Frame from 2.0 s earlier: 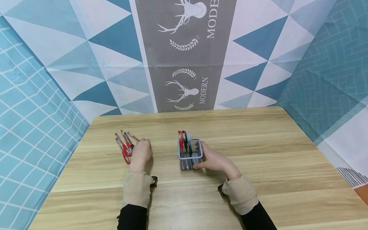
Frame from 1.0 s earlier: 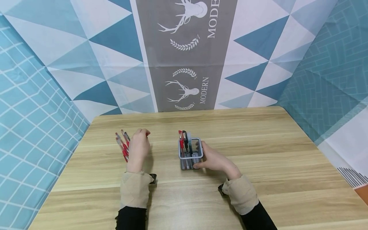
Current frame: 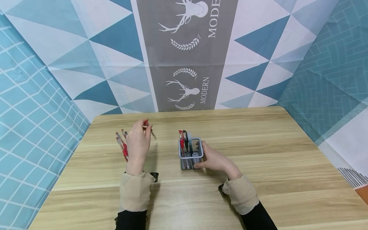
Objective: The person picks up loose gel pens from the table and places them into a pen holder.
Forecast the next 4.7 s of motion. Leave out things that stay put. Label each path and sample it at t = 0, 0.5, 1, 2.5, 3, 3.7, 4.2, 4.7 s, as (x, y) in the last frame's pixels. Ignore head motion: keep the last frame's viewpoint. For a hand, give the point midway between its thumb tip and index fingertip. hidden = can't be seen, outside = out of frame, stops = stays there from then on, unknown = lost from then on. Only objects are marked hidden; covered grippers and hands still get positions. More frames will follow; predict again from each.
red gel pen: (151, 130) (153, 131) (156, 131) (170, 130) (179, 136) (183, 141) stops
left hand: (146, 122) (147, 121) (148, 118) (161, 116) (174, 126) (179, 132) stops

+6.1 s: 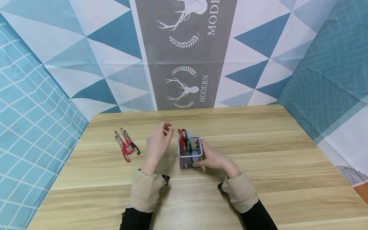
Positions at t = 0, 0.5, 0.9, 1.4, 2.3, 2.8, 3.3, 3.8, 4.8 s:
black gel pen: (132, 142) (132, 142) (132, 142) (128, 138) (132, 138) (134, 140) (137, 140) (142, 141) (145, 140)
left hand: (169, 127) (140, 135) (136, 148) (134, 149) (134, 148) (133, 151) (136, 153) (135, 151) (129, 140)

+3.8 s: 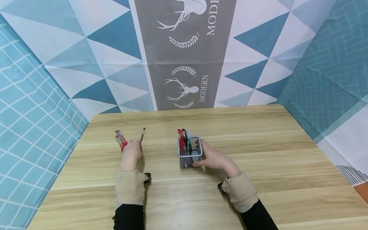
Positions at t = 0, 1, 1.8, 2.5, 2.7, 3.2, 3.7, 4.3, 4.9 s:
black gel pen: (141, 140) (144, 139) (142, 138) (145, 131) (147, 127) (156, 125) (170, 133) (178, 138) (181, 144)
left hand: (135, 151) (129, 140) (131, 128) (135, 119) (136, 117) (140, 116) (159, 120) (172, 126) (176, 134)

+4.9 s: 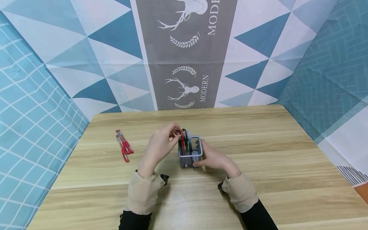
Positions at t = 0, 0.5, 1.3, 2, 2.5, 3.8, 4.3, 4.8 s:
red gel pen: (125, 142) (125, 142) (125, 142) (125, 142) hidden (126, 136) (135, 138) (136, 137)
left hand: (176, 133) (178, 135) (177, 134) (148, 125) (131, 128) (126, 144) (126, 148) (125, 145)

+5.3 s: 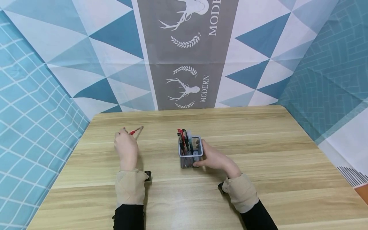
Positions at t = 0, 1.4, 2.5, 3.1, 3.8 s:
red gel pen: (133, 132) (151, 138) (175, 139) (180, 143) (183, 146)
left hand: (122, 134) (138, 121) (165, 122) (175, 132) (179, 137)

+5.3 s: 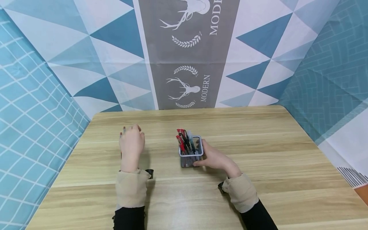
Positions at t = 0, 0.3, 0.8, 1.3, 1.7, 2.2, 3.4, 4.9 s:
red gel pen: (125, 130) (125, 130) (125, 130) (125, 137) (131, 139) (133, 140) (148, 128) (188, 138)
red gel pen: (121, 136) (121, 136) (121, 136) (122, 139) (125, 141) (122, 145) stops
left hand: (136, 132) (130, 139) (126, 149) (119, 149) (120, 151) (122, 152) (140, 120) (185, 128)

